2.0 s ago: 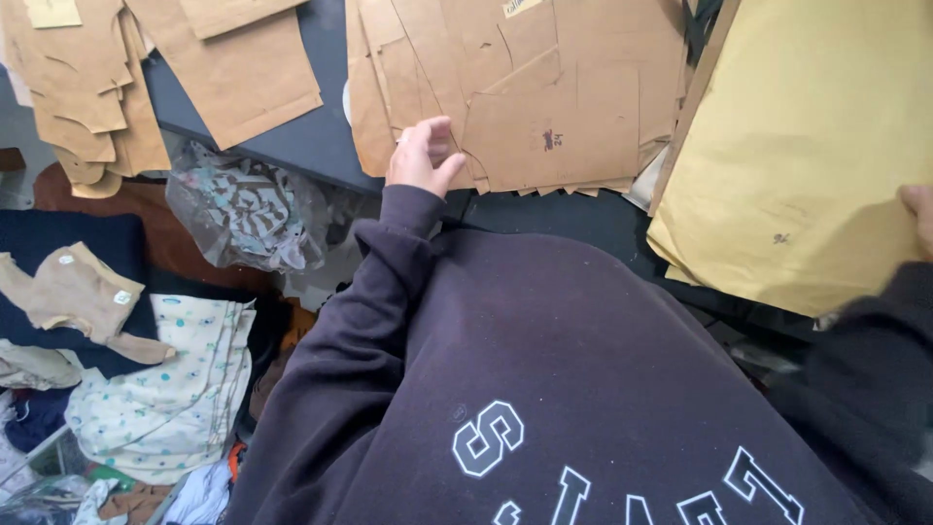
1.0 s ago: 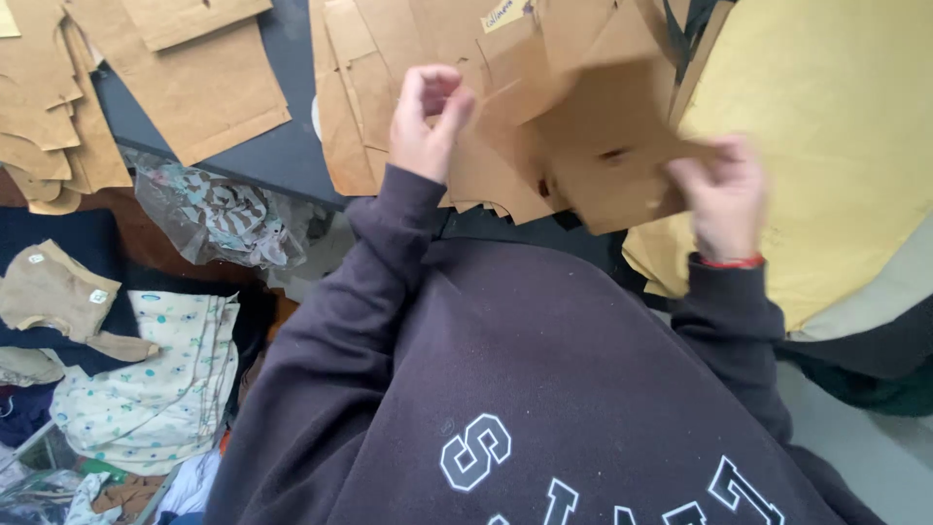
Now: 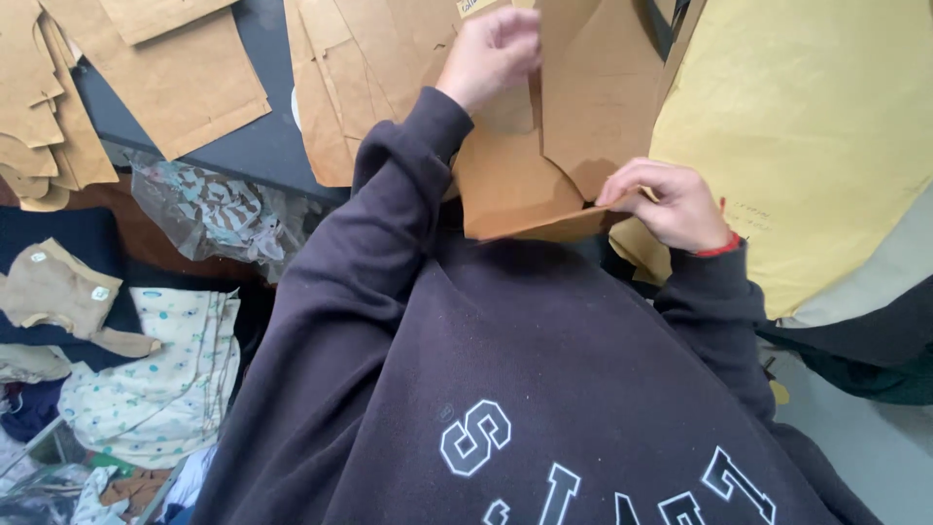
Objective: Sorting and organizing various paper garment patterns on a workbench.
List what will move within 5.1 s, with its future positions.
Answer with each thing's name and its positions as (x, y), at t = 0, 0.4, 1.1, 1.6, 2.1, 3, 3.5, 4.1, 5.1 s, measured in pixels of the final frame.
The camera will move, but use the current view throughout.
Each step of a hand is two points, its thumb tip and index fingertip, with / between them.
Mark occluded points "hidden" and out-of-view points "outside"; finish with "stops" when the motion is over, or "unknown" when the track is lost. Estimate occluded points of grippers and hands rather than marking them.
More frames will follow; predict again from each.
brown bodice pattern marked 24: (547, 223) (783, 153) (790, 162) (796, 236) (796, 236) (796, 236) (796, 236) hidden hidden
brown paper pattern piece: (598, 95) (597, 97) (730, 193) (792, 277) stops
brown bodice pattern marked 24: hidden hidden (515, 111) (558, 105) (789, 105) (796, 140) (796, 140) hidden hidden
brown pattern piece with curved cutout: hidden hidden hidden hidden (534, 108) (572, 99) (684, 152) (795, 167) (795, 167)
small brown pattern marked XXL: hidden hidden hidden hidden hidden hidden (553, 119) (541, 112) (594, 158)
curved yellow collar pattern: outside outside outside outside outside outside outside outside (561, 90)
left hand: (537, 50)/(544, 33) (538, 49)/(518, 3) (596, 230)/(620, 191) (488, 141)/(496, 125) (469, 119)/(447, 65) (461, 102)/(458, 78) (572, 201)/(584, 169) (499, 182)/(488, 131) (496, 141)/(508, 56)
right hand: (618, 206)/(611, 205) (768, 179)/(786, 170) (819, 175)/(800, 158) (640, 142)/(677, 75) (782, 172)/(880, 120) (621, 155)/(644, 110) (665, 168)/(692, 140) (587, 101)/(601, 67) (630, 165)/(635, 151)

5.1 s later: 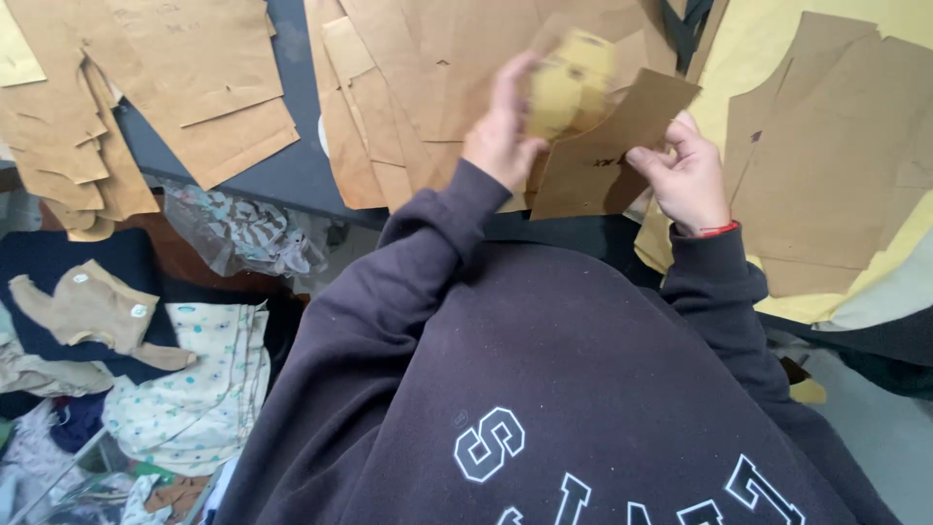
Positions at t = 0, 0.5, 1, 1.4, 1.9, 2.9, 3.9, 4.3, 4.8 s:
small brown pattern marked XXL: (609, 153) (820, 156) (798, 148) (798, 148) (798, 148) (798, 148) (798, 148) hidden hidden
curved yellow collar pattern: (569, 85) (894, 149) hidden hidden hidden (885, 133) (885, 133) hidden hidden
small brown bodice pattern: hidden (579, 73) (576, 48) (280, 59) (191, 45) (194, 52) stops
large brown pattern marked XL: hidden hidden hidden (515, 44) (515, 44) (554, 46) (556, 67) (792, 100) (811, 108)
small brown pattern marked XL: hidden hidden hidden hidden hidden hidden hidden (549, 114) (549, 142)
left hand: (510, 141)/(519, 55) (526, 142)/(528, 60) (533, 153)/(514, 72) (232, 79)/(190, 74) (204, 38)/outside (548, 152)/(535, 74) (461, 101)/(440, 54) (464, 141)/(463, 105) (461, 121)/(474, 58)
right hand: (649, 158)/(654, 144) (853, 143)/(922, 134) (584, 115)/(585, 90) (569, 120)/(557, 88) (629, 125)/(630, 92) (674, 91)/(706, 52) (635, 105)/(649, 62) (858, 157)/(855, 167) (585, 131)/(603, 62)

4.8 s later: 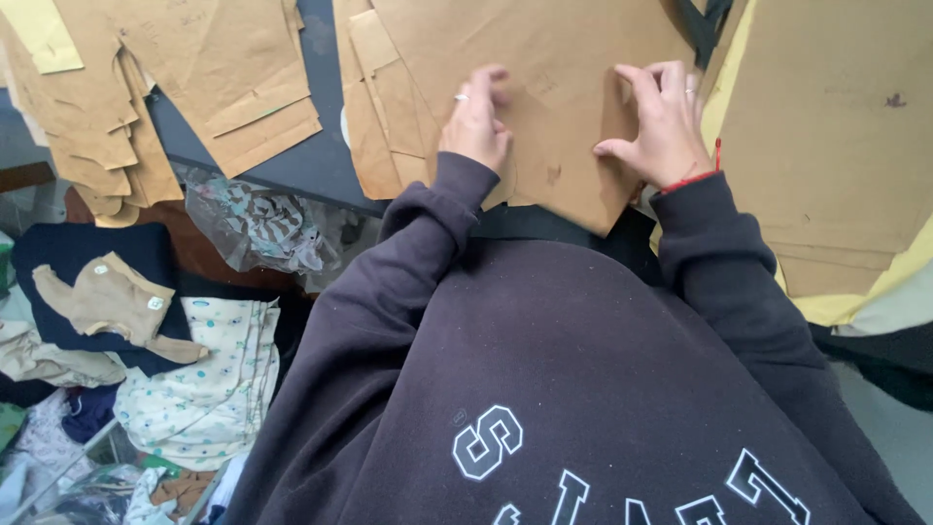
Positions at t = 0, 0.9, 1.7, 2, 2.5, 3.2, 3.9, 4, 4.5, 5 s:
small brown pattern marked XL: (569, 153) (589, 187) (789, 120) (789, 120) (789, 120) (789, 120) hidden hidden hidden hidden
wide brown pattern with ink mark: hidden (556, 76) (520, 109) (486, 107) (213, 92) (195, 94) stops
small brown pattern with circled mark: hidden hidden hidden hidden (560, 172) (566, 201) (809, 115) stops
brown pattern marked 10: hidden hidden hidden hidden (560, 75) (560, 75) (548, 57) (513, 47) (260, 57) (304, 80)
large brown pattern marked XXL: hidden hidden hidden hidden hidden hidden hidden (540, 162) (540, 162) (577, 95)
left hand: (480, 131)/(496, 69) (509, 216)/(520, 152) (495, 195)/(494, 204) (416, 164)/(371, 116) (195, 139)/(115, 142) (533, 184)/(532, 160) (508, 103)/(490, 86) (441, 76)/(425, 50) (266, 7)/outside (459, 143)/(427, 109)
right hand: (605, 143)/(625, 75) (654, 198)/(661, 182) (665, 99)/(641, 85) (606, 147)/(611, 110) (653, 152)/(659, 121) (607, 203)/(621, 176) (626, 155)/(627, 130) (633, 161)/(632, 137) (660, 142)/(666, 108) (661, 147)/(678, 143)

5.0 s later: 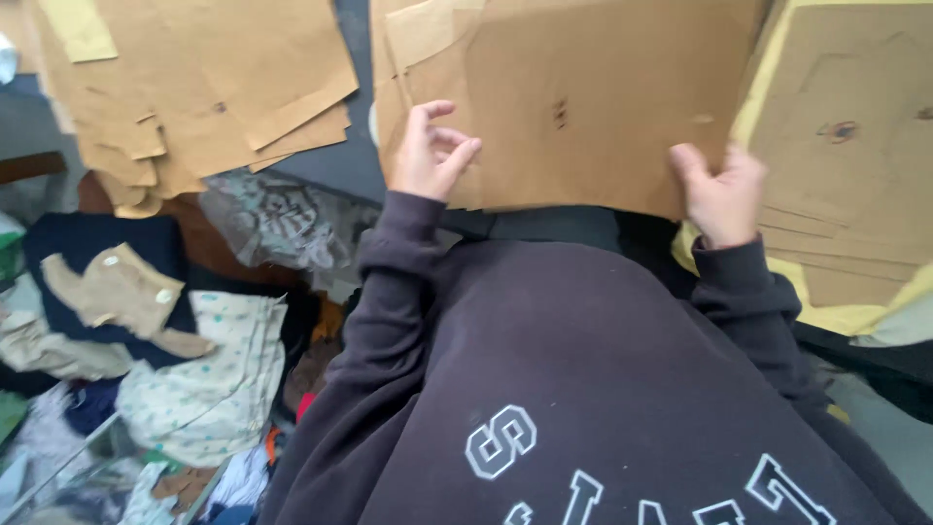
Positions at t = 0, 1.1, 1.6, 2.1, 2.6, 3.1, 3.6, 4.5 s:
large brown pattern marked XXL: (598, 105) (873, 146) (873, 146) hidden hidden hidden hidden hidden
small brown pattern marked 4: hidden (235, 58) (243, 77) stops
long brown pattern sheet: hidden (570, 101) (646, 116) (836, 161) (836, 161) hidden hidden hidden
brown pattern with scribbled-out label: hidden hidden hidden (548, 87) (545, 96) (707, 95) (787, 136) hidden
bundle of large brown patterns: hidden hidden hidden hidden hidden (489, 137) (544, 110) (652, 144)
left hand: (475, 147)/(445, 113) (270, 91)/(265, 116) (437, 136)/(422, 114) (462, 121)/(418, 65) (402, 123)/(396, 143) (423, 107)/(398, 57) (431, 136)/(394, 100) (598, 288)/(604, 278)
right hand: (676, 160)/(693, 156) (672, 177)/(688, 148) (736, 199)/(758, 182) (728, 237)/(686, 254) (750, 118)/(743, 77) (766, 148)/(795, 144) (758, 246)/(709, 278) (807, 108)/(799, 110)

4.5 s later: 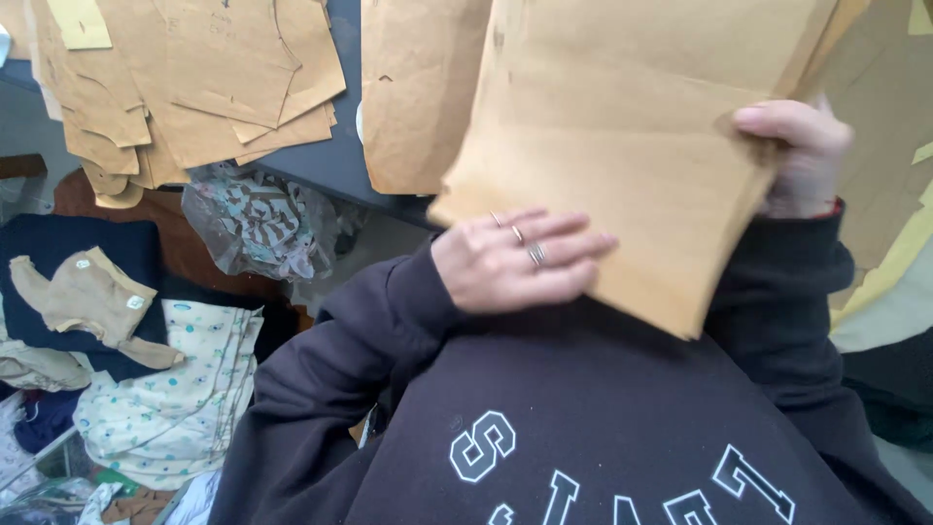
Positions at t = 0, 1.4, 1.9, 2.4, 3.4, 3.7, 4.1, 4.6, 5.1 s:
bundle of large brown patterns: (627, 146) (821, 169) (821, 169) (821, 169) (821, 169) (821, 169) (821, 169) hidden hidden
large brown sheet with diamond hole: (423, 88) (423, 88) (516, 66) (459, 67) (519, 102) (654, 160) (591, 130) (776, 166) (790, 172)
left hand: (577, 273)/(582, 263) (477, 191)/(532, 142) (464, 129)/(493, 101) (452, 128)/(486, 93) (520, 208)/(515, 136) (459, 145)/(470, 123) (481, 123)/(468, 82) (488, 163)/(480, 107) (503, 197)/(496, 131)
right hand: (765, 114)/(758, 116) (644, 222)/(645, 187) (619, 215)/(632, 185) (667, 112)/(675, 102) (673, 151)/(696, 121) (800, 127)/(771, 81) (675, 166)/(682, 145) (859, 231)/(891, 231) (685, 162)/(697, 136)

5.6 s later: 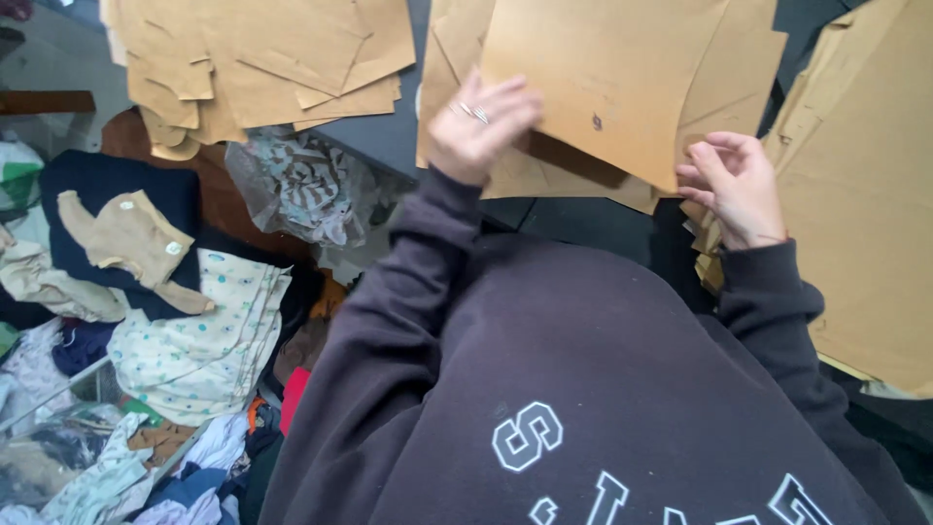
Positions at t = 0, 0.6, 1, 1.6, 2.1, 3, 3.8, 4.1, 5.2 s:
brown pattern marked 9: (601, 80) (275, 42) (284, 30) (284, 30) (284, 30) (284, 30) (284, 30) (284, 30) hidden
brown pattern marked L: hidden (604, 89) (612, 73) (870, 167) (866, 192) hidden hidden hidden hidden
plain brown pattern sheet: hidden hidden hidden (584, 61) (587, 41) (897, 166) hidden hidden hidden
brown pattern marked 12: hidden hidden hidden hidden hidden (621, 107) (880, 182) (887, 185) (887, 185)
brown paper pattern piece: hidden hidden hidden hidden hidden hidden hidden outside (291, 61)
left hand: (524, 113)/(526, 116) (242, 94)/(254, 82) (485, 35)/(479, 11) (485, 60)/outside (483, 71)/(474, 60) (529, 115)/(499, 64) unknown
right hand: (696, 150)/(705, 146) (704, 160)/(711, 140) (708, 114)/(700, 114) (917, 212)/outside (649, 142)/(649, 123) (726, 117)/(754, 78) (910, 237)/outside (908, 208)/outside (693, 163)/(706, 148)

